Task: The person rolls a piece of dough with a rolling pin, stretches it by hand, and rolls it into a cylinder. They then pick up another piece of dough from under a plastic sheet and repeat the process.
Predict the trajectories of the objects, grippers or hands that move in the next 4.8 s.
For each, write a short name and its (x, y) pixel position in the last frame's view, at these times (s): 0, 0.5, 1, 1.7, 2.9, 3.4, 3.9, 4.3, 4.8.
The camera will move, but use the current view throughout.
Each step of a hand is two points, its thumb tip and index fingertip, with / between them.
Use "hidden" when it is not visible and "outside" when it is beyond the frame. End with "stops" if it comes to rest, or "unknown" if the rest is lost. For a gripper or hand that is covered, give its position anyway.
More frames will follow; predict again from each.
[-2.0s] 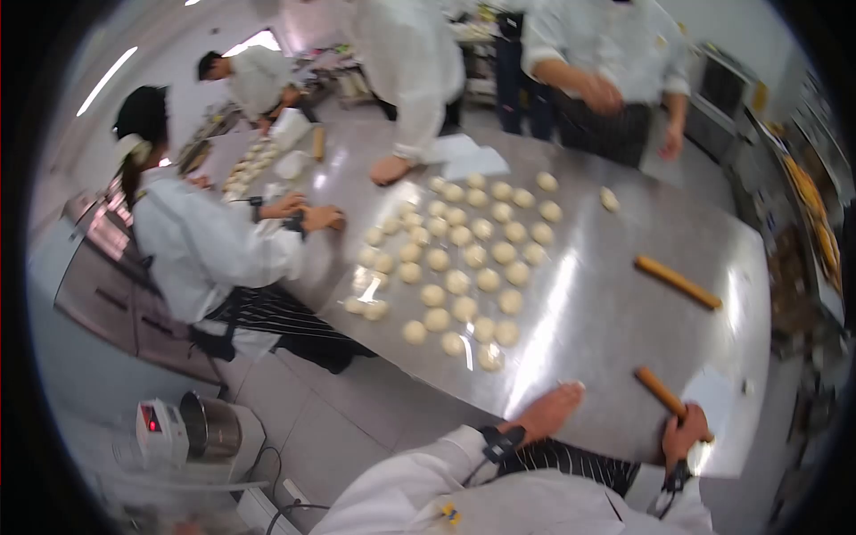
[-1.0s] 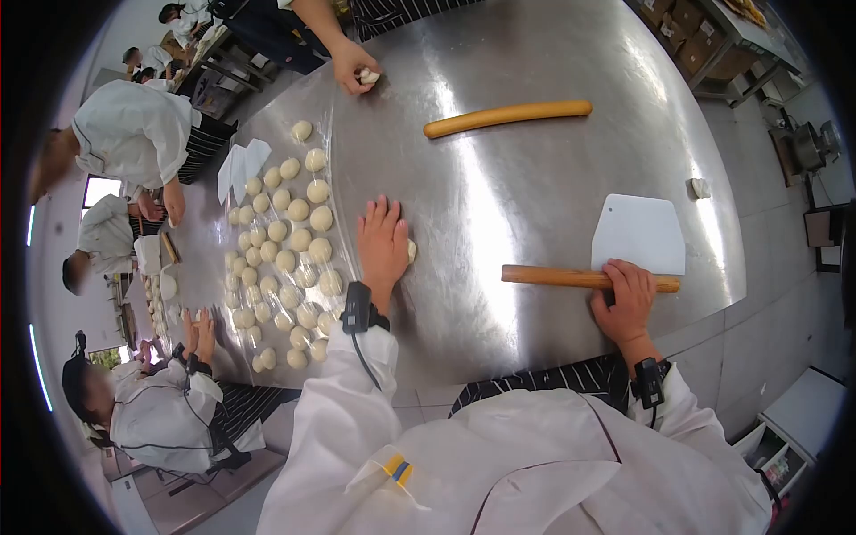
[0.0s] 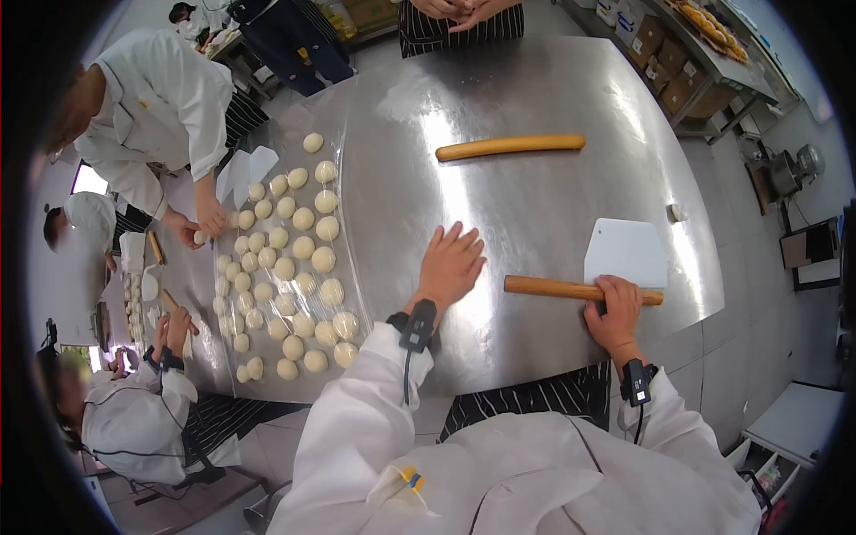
brown wooden rolling pin: (584, 290) (586, 290) (585, 290) (574, 201) (570, 195) stops
piece of pale dough: hidden hidden hidden hidden (473, 307) (491, 316) (492, 309) stops
left hand: (478, 258)/(479, 243) (493, 280)/(494, 264) (481, 317)/(488, 306) (485, 309)/(483, 293) (431, 369)/(425, 356) (426, 383)/(424, 375) (415, 376)/(412, 367) (541, 311)/(528, 263) (547, 311)/(533, 265)
right hand: (593, 304)/(598, 282) (594, 304)/(599, 282) (595, 302)/(599, 280) (580, 213)/(578, 193) (467, 328)/(463, 302) (466, 333)/(465, 293) (483, 263)/(484, 226) (590, 240)/(596, 215) (572, 203)/(576, 182)

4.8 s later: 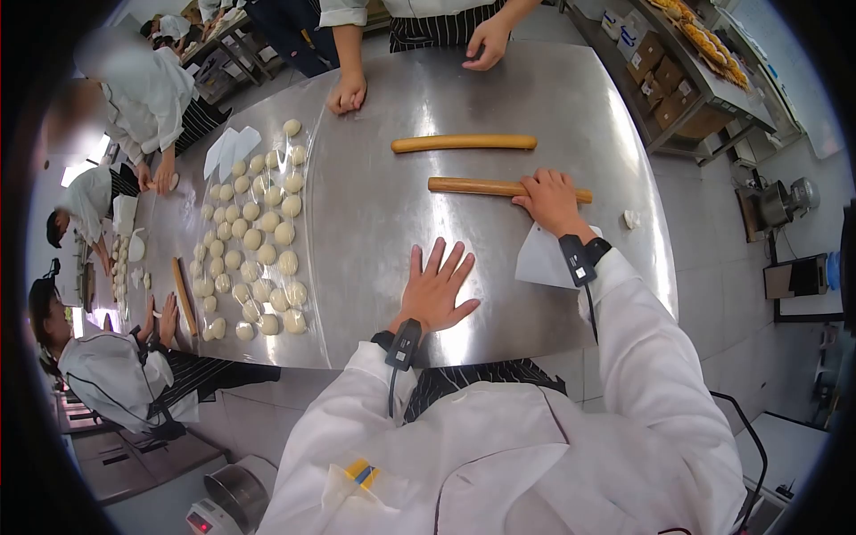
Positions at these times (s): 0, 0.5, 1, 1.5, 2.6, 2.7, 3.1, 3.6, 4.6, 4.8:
brown wooden rolling pin: (511, 189) (477, 278) (442, 285) (436, 256) (424, 265) (424, 262) (420, 246) (409, 256) (431, 279) (436, 278)
piece of pale dough: (424, 293) (424, 293) (426, 293) (426, 287) (428, 282) (430, 279) (431, 265) (421, 277) (428, 276) (431, 282)
left hand: (475, 301)/(466, 256) (345, 259)/(349, 237) (406, 294)/(387, 263) (392, 230)/(376, 205) (403, 294)/(384, 259) (404, 289)/(382, 252) (376, 257)/(378, 246) (371, 269)/(368, 256) (397, 277)/(377, 250) (400, 262)/(378, 236)
right hand: (515, 201)/(522, 182) (488, 295)/(495, 272) (434, 282)/(441, 251) (428, 217)/(444, 188) (461, 279)/(465, 247) (461, 278)/(464, 242) (460, 247)/(461, 217) (464, 251)/(461, 239) (464, 256)/(473, 227) (451, 249)/(466, 219)

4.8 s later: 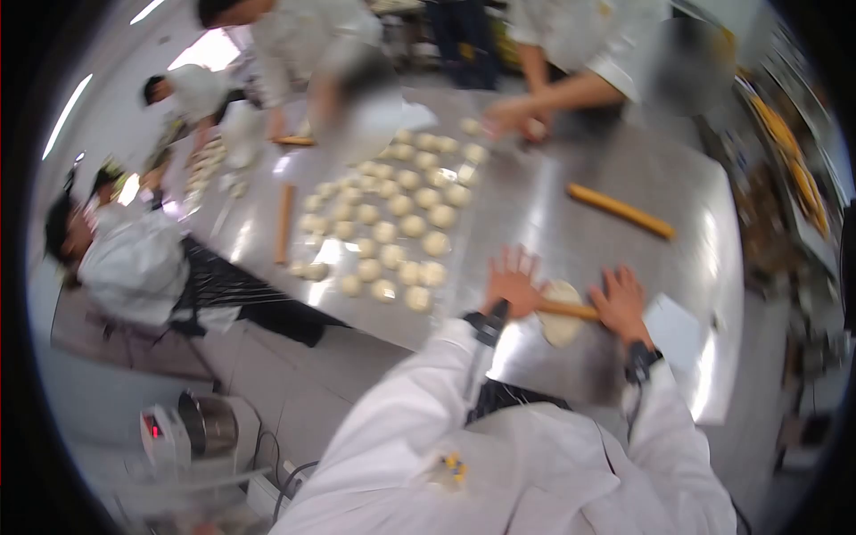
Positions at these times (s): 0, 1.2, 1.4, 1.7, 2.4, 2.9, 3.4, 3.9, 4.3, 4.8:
brown wooden rolling pin: (571, 310) (560, 336) (560, 336) (566, 333) (566, 312) (574, 287) (564, 319) (619, 268) (642, 271) (592, 294)
left hand: (545, 284)/(532, 254) (535, 361)/(523, 315) (535, 365)/(524, 316) (538, 358)/(527, 308) (548, 305)/(539, 272) (546, 250)/(533, 224) (533, 329)/(522, 292) (529, 305)/(529, 280) (557, 279)/(559, 263) (538, 311)/(539, 276)
right hand: (592, 291)/(608, 271) (580, 359)/(607, 329) (577, 363)/(605, 331) (580, 357)/(609, 326) (590, 305)/(602, 282) (594, 253)/(608, 235) (585, 332)/(598, 310) (635, 307)/(645, 292) (646, 292)/(656, 275) (583, 304)/(584, 286)

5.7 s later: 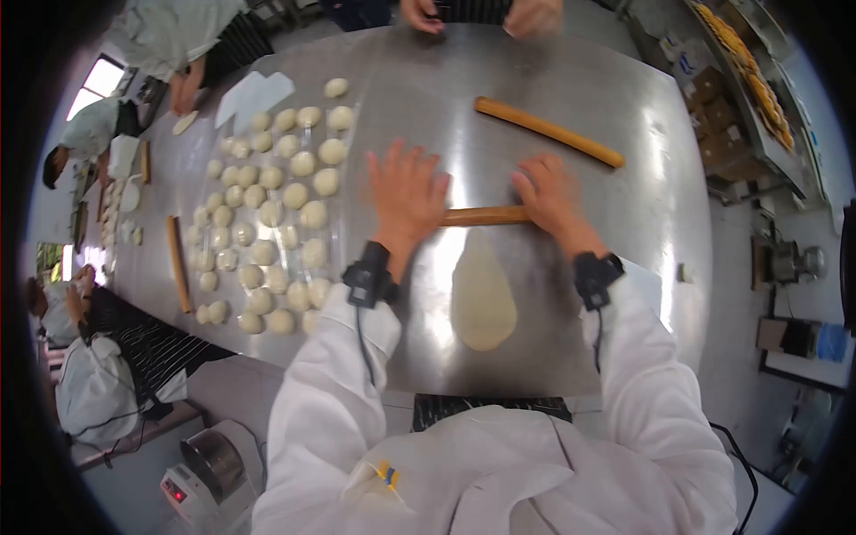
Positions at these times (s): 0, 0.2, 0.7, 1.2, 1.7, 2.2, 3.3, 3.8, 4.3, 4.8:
brown wooden rolling pin: (490, 215) (493, 212) (523, 194) stops
piece of pale dough: (483, 294) (483, 294) (488, 301) (487, 296) (484, 300) (486, 317) (493, 282) (491, 320) (486, 301) (490, 274)
left hand: (445, 180)/(435, 157) (464, 237)/(449, 199) (496, 284)/(486, 241) (468, 253)/(469, 225) (465, 253)/(465, 241) (456, 287)/(461, 276) (453, 301)/(465, 256) (468, 246)/(467, 209) (456, 363)/(461, 347) (464, 277)/(466, 256)
right hand: (516, 180)/(524, 171) (527, 221)/(530, 200) (543, 213)/(553, 201) (494, 266)/(496, 242) (488, 260)/(487, 246) (493, 296)/(491, 289) (505, 271)/(497, 239) (513, 257)/(502, 226) (495, 363)/(491, 347) (510, 277)/(507, 260)

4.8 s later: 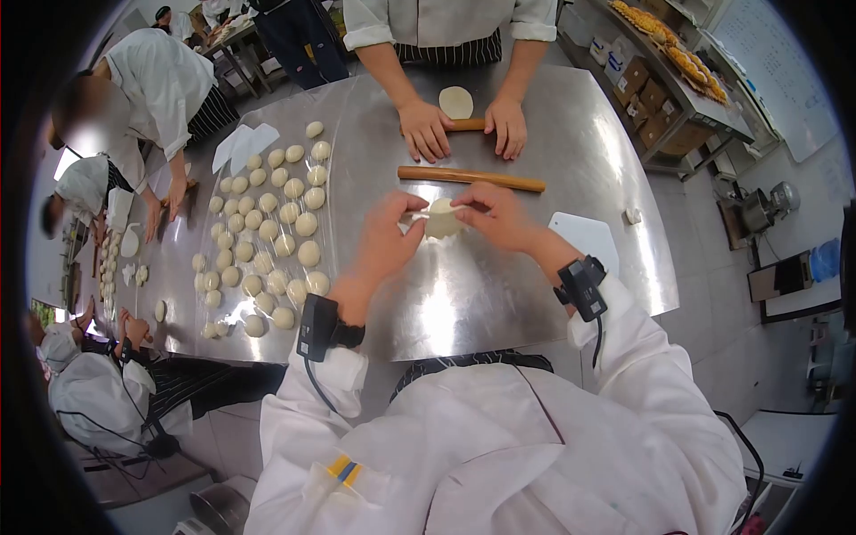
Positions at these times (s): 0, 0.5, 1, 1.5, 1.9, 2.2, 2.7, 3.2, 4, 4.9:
piece of pale dough: (441, 218) (451, 254) (449, 222) (460, 237) (473, 242) (418, 278) (364, 301) (305, 325) (293, 314) (353, 300)
left hand: (422, 223)/(421, 206) (432, 302)/(436, 293) (427, 205)/(419, 185) (452, 244)/(449, 229) (474, 275)/(481, 252) (375, 257)/(383, 242) (276, 294)/(291, 254) (282, 303)/(307, 267) (250, 330)/(250, 318) (341, 343)/(341, 337)
right hand: (458, 218)/(453, 208) (471, 294)/(468, 289) (460, 192)/(462, 174) (459, 247)/(454, 234) (455, 221)/(455, 232) (407, 248)/(394, 254) (291, 351)/(267, 325) (287, 340)/(270, 304) (282, 310)/(287, 298) (332, 300)/(329, 297)

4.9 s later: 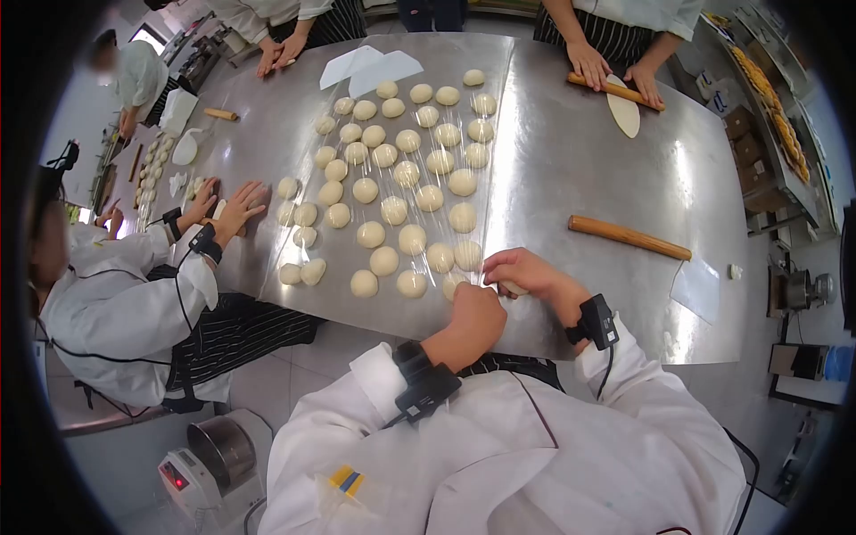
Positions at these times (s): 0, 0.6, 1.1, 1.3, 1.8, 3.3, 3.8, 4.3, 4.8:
piece of pale dough: (512, 285) (515, 237) (485, 237) (404, 208) (243, 224) hidden hidden hidden hidden
clear plastic sheet: (399, 194) (401, 190) (396, 193) (403, 185) (378, 211) (383, 228) (383, 233) (385, 219) (383, 223)
left hand: (482, 327)/(480, 319) (480, 312)/(480, 308) (300, 247)/(284, 234) (275, 243)/(270, 238) (270, 263)/(275, 260) (276, 268)/(283, 263) (279, 271)/(288, 264) (281, 260)/(288, 261) (279, 261)/(284, 261)
right hand: (489, 280)/(480, 274) (495, 251)/(499, 238) (471, 243)/(471, 231) (388, 226)/(392, 214) (239, 244)/(246, 235) (284, 236)/(293, 234) (291, 245)/(301, 236) (306, 245)/(325, 233) (283, 262)/(325, 236)

